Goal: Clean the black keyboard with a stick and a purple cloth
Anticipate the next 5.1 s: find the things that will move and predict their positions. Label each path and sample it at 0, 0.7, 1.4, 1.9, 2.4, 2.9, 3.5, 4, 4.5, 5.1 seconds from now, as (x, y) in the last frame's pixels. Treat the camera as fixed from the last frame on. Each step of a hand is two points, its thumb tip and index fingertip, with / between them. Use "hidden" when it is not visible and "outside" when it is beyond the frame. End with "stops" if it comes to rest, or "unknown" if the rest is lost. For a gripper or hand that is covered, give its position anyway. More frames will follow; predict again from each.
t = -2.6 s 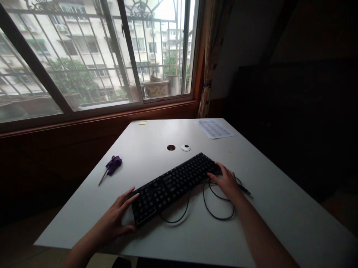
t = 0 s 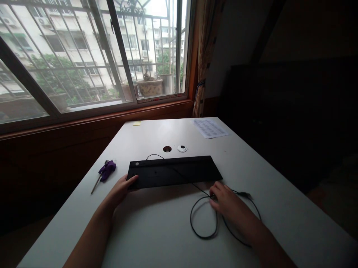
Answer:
black wired keyboard: (173, 171) (175, 177) (177, 176) (176, 176) (176, 177) (176, 176) (175, 174) (174, 163) (176, 167) (177, 168)
left hand: (139, 176)/(139, 176) (139, 177)/(139, 178) (139, 178)/(140, 177) (139, 177)/(140, 177) (138, 178)/(140, 178) (139, 178)/(140, 177) (133, 173)/(135, 175) stops
right hand: (213, 199)/(210, 197) (242, 150)/(242, 150) (204, 151)/(196, 147) (188, 170)/(184, 173) (185, 173)/(179, 165) (187, 173)/(184, 171) (185, 181)/(182, 167) (166, 182)/(173, 159) (161, 184)/(169, 160) (169, 173)/(181, 149)

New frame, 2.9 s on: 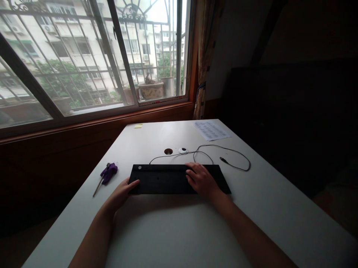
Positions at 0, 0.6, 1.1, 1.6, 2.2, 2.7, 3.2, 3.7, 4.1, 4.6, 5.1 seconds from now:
black wired keyboard: (177, 179) (177, 177) (175, 166) (178, 169) (179, 171) (175, 163) (176, 160) (180, 159) (181, 147) (195, 133) (188, 165)
left hand: (140, 181)/(142, 180) (135, 175)/(136, 177) (133, 174)/(135, 174) (134, 174)/(137, 176) (134, 174)/(137, 176) (132, 173)/(134, 172) (131, 173)/(134, 170) (133, 175)/(136, 172) (127, 171)/(135, 172) (141, 178)/(145, 178) (145, 183)/(155, 182)
right hand: (188, 176)/(185, 174) (187, 184)/(183, 170) (168, 186)/(175, 162) (162, 187)/(170, 163) (171, 176)/(182, 153) (175, 181)/(180, 156) (189, 170)/(183, 155) (189, 164)/(177, 160) (196, 156)/(190, 147) (202, 145)/(205, 142) (196, 163)/(196, 162)

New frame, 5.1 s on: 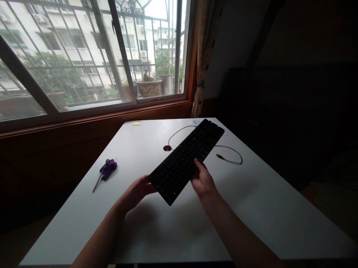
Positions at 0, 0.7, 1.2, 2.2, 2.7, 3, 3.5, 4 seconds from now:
black wired keyboard: (187, 160) (181, 178) (183, 184) (181, 187) stops
left hand: (147, 177)/(156, 176) (139, 172)/(145, 173) (140, 173)/(144, 176) (137, 175)/(138, 173) (138, 194)/(134, 177) (140, 196)/(133, 176) stops
right hand: (195, 158)/(196, 158) (178, 185)/(184, 182) (182, 197)/(184, 197) (217, 202)/(226, 180) (221, 199)/(226, 179) (221, 197)/(225, 179) stops

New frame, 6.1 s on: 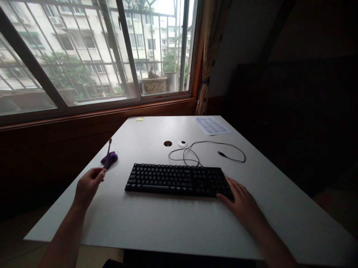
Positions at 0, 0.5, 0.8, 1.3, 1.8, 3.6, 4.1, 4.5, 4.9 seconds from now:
thin wooden brush stick: (107, 157) (192, 189) (203, 190) (239, 174) (227, 172) hidden (187, 165) (146, 164) (164, 167)
left hand: (106, 170)/(104, 171) (171, 203)/(174, 205) (179, 203)/(180, 201) (132, 181)/(134, 163) (137, 194)/(136, 164) stops
right hand: (219, 193)/(225, 176) (191, 195)/(188, 192) (206, 185)/(201, 191) (240, 178)/(233, 179) (229, 176)/(228, 170) unknown

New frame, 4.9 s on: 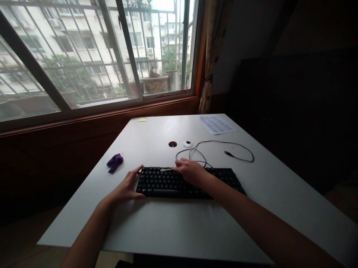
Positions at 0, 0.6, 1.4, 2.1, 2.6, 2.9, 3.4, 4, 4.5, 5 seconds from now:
thin wooden brush stick: (172, 169) (259, 177) (149, 173) (199, 174) (225, 172) (241, 171) (153, 176) (179, 178) (227, 181) hidden
right hand: (181, 170)/(172, 170) (279, 178)/(260, 176) (158, 176)/(150, 174) (212, 175)/(198, 175) unknown

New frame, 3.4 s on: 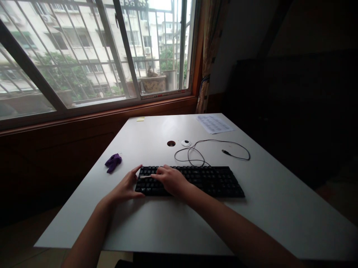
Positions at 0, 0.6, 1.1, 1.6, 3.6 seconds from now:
thin wooden brush stick: (152, 176) (177, 177) (224, 179) hidden hidden
right hand: (161, 178)/(152, 177) (187, 179)/(177, 178) (243, 180)/(224, 180) unknown

